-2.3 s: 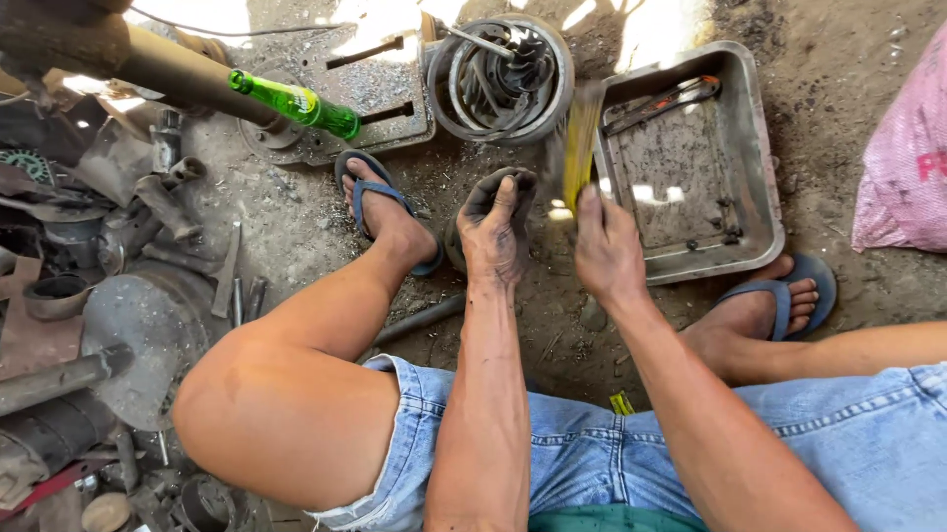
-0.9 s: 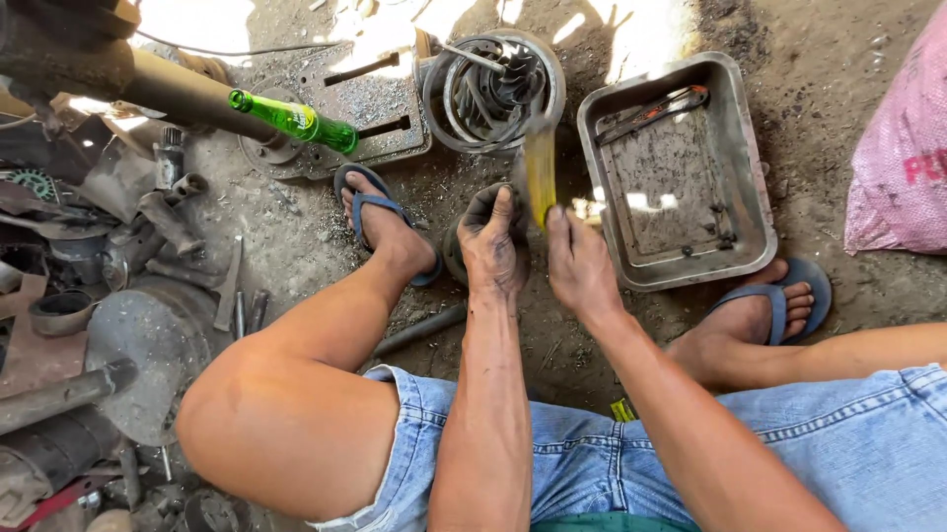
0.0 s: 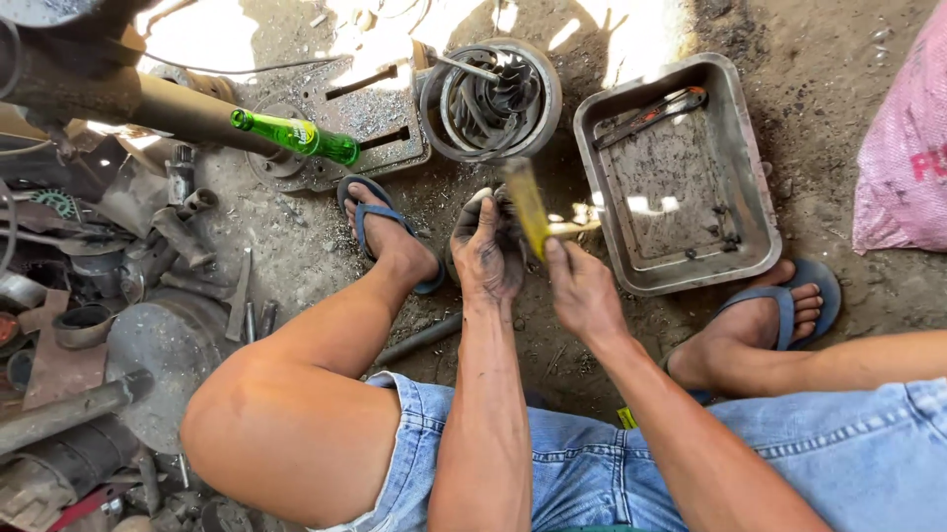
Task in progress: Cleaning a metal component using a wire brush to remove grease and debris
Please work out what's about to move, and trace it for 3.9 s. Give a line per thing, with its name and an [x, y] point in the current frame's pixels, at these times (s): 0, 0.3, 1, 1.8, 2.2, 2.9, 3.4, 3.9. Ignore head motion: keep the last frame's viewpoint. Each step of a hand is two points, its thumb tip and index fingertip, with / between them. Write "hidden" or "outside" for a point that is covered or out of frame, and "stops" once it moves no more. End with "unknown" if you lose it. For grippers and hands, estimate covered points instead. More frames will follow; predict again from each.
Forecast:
yellow-handled wire brush: [528, 211] [607, 145] [716, 104] [693, 101] [629, 135] [537, 206] [545, 206] [569, 162]
small dark metal nut: hidden hidden hidden [507, 182] [530, 200] [507, 205] [511, 204] [519, 197]
left hand: [491, 193]/[492, 190] [544, 197]/[558, 202] [494, 212]/[484, 217] [502, 176]/[498, 176] [518, 197]/[526, 187] [503, 201]/[509, 191] [514, 199]/[521, 190] [520, 200]/[524, 190]
right hand: [555, 233]/[545, 262] [622, 188]/[590, 230] [724, 131]/[689, 186] [695, 137]/[685, 195] [633, 174]/[625, 227] [560, 231]/[550, 268] [571, 232]/[561, 256] [579, 211]/[564, 226]

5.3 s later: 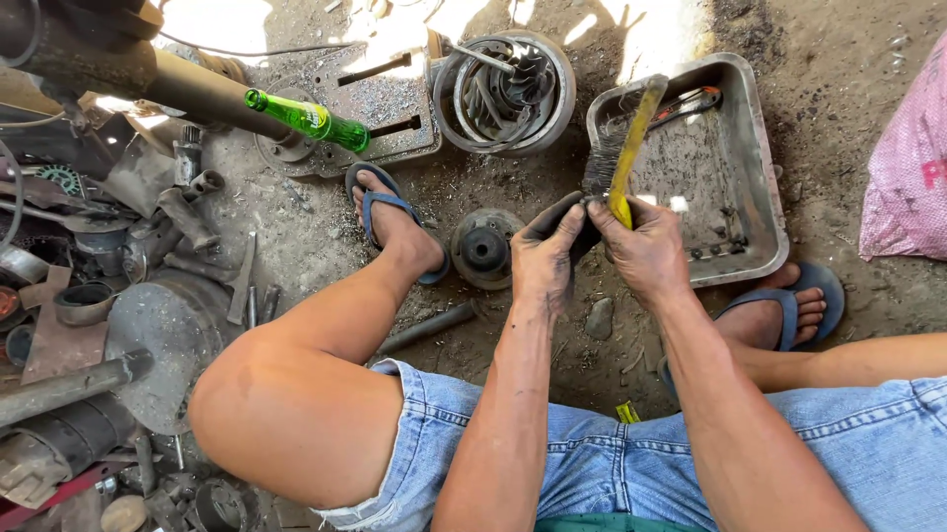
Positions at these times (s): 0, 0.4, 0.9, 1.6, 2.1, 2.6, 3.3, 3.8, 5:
yellow-handled wire brush: [627, 155] [630, 155] [633, 147] [576, 176] [557, 191] [601, 165] [569, 156] [566, 198] [573, 175]
small dark metal nut: [587, 202] [585, 207] [585, 211] [538, 199] [522, 183] [524, 189] [535, 191] [534, 196] [533, 185]
left hand: [583, 207]/[577, 196] [589, 209]/[582, 197] [579, 208]/[574, 199] [534, 197]/[532, 187] [523, 192]/[526, 181] [523, 193]/[522, 177] [533, 195]/[530, 182] [534, 193]/[532, 179] [527, 190]/[527, 183]
right hand: [588, 204]/[595, 217] [589, 206]/[595, 219] [596, 200]/[602, 212] [580, 220]/[565, 256] [580, 228]/[566, 261] [608, 209]/[589, 253] [592, 201]/[566, 237] [579, 226]/[572, 270] [589, 219]/[568, 255]

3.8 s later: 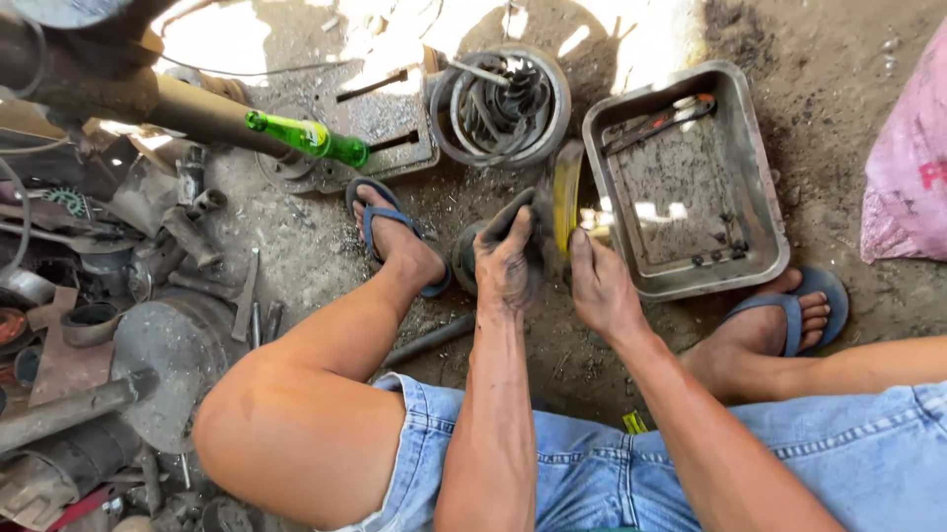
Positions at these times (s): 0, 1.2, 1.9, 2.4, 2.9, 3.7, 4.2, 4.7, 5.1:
yellow-handled wire brush: [565, 204] [572, 181] [567, 205] [827, 115] [791, 111] [773, 117] [758, 120] [762, 114] [759, 103]
left hand: [533, 199]/[530, 186] [526, 197]/[526, 189] [530, 193]/[532, 183] [674, 216]/[670, 235] [500, 223]/[487, 227] [473, 229]/[465, 226] [477, 223]/[482, 225] [511, 231]/[515, 226] [562, 198]/[549, 197]
right hand: [579, 232]/[574, 275] [589, 225]/[568, 261] [593, 237]/[576, 268] [845, 134]/[778, 175] [804, 128]/[745, 169] [782, 135]/[731, 176] [767, 137]/[721, 175] [768, 136]/[720, 178] [775, 130]/[725, 166]

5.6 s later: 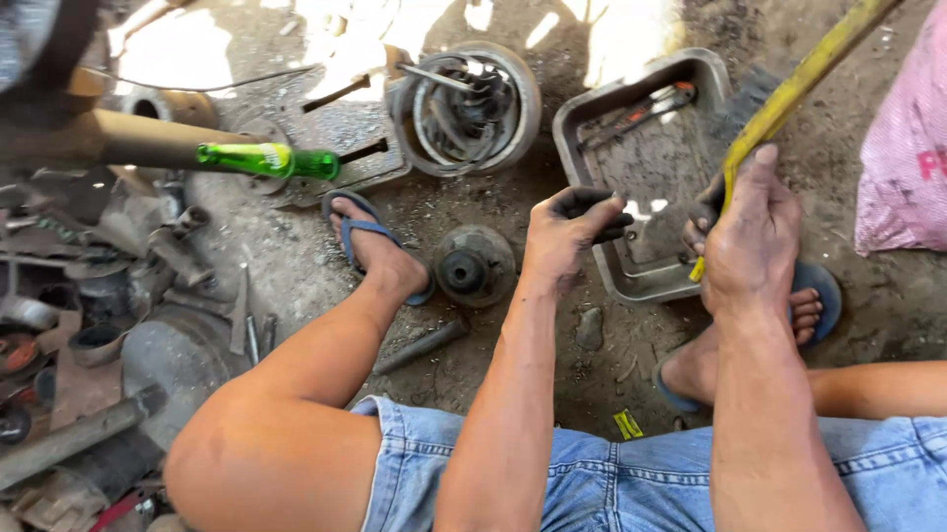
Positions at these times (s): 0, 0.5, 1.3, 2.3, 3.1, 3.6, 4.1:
yellow-handled wire brush: [769, 115] [553, 173] [528, 201] [558, 182] [576, 182] [541, 209] [539, 218]
small metal bushing: [624, 205] [489, 226] [491, 240] [490, 250] [495, 241] [499, 246] [487, 248]
left hand: [615, 204]/[611, 200] [480, 228]/[493, 222] [487, 243]/[492, 229] [480, 246]/[486, 237] [487, 238]/[505, 241] [493, 242]/[513, 255] [481, 252]/[502, 254]
right hand: [766, 148]/[711, 203] [565, 216]/[548, 263] [558, 227]/[552, 273] [543, 235]/[534, 257] [550, 239]/[547, 246] [571, 227]/[563, 267] [561, 236]/[567, 270]

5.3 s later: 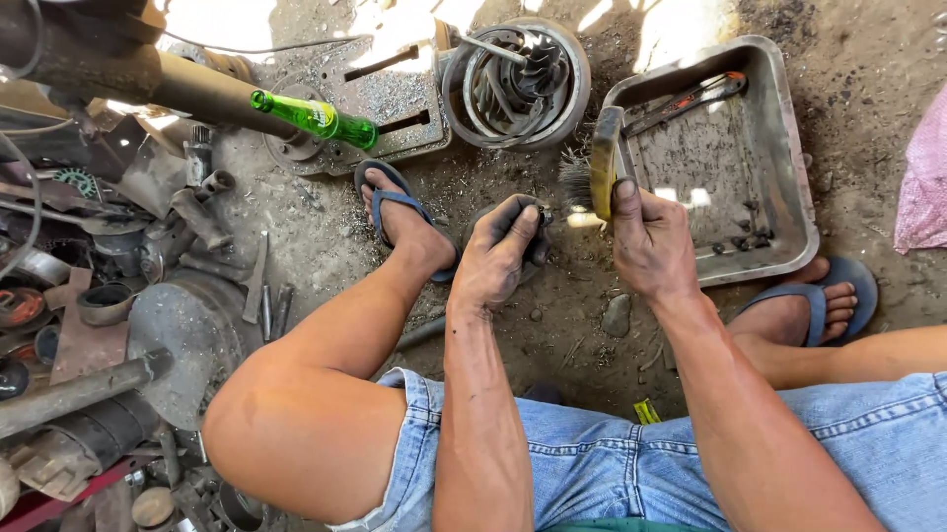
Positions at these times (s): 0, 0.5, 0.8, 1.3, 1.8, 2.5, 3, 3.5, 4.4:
yellow-handled wire brush: [601, 166] [583, 182] [616, 152] [590, 161] [611, 147] [603, 151] [565, 177] [596, 163] [579, 146]
small metal bushing: [542, 214] [547, 213] [553, 197] [550, 196] [560, 200] [533, 193] [534, 191] [540, 189] [547, 189]
left hand: [539, 209]/[559, 217] [543, 212]/[555, 220] [542, 200]/[555, 200] [543, 200]/[549, 192] [552, 201]/[560, 188] [532, 196]/[540, 187] stops
right hand: [624, 188]/[612, 239] [606, 200]/[601, 247] [628, 182]/[615, 247] [609, 177]/[610, 248] [638, 178]/[620, 234] [614, 186]/[599, 244] [589, 198]/[582, 249] [616, 197]/[610, 239] [610, 179]/[590, 221]

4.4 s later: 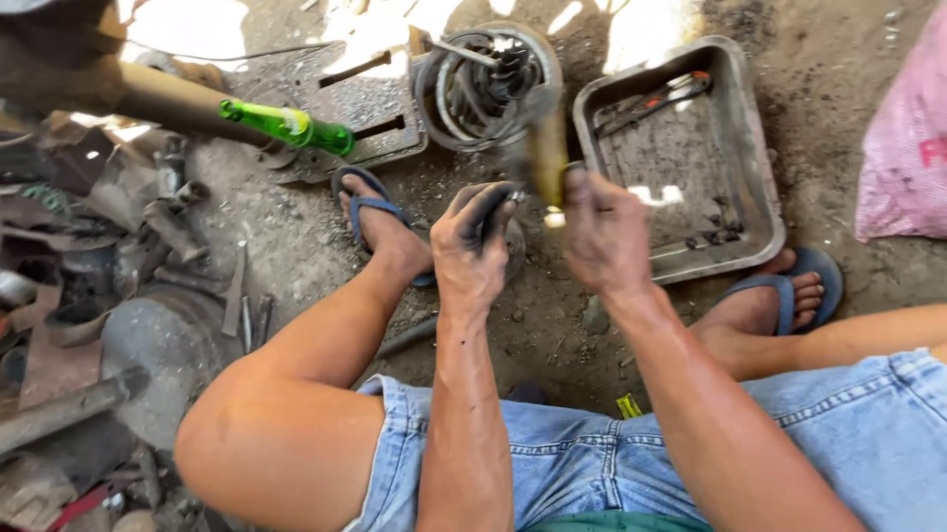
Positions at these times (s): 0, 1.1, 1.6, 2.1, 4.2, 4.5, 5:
yellow-handled wire brush: [547, 151] [556, 175] [575, 155] [578, 154] [795, 106] [756, 107] [727, 104]
small metal bushing: [516, 195] [490, 187] [489, 190] [504, 192] hidden hidden hidden
left hand: [510, 201]/[511, 189] [488, 196]/[488, 184] [489, 193]/[487, 183] [502, 201]/[506, 195] [658, 235]/[647, 238] [528, 219]/[521, 212] [512, 225]/[510, 213]
right hand: [579, 182]/[563, 224] [583, 205]/[570, 251] [599, 181]/[584, 241] [599, 176]/[587, 234] [817, 119]/[748, 181] [783, 114]/[717, 166] [751, 109]/[704, 172]

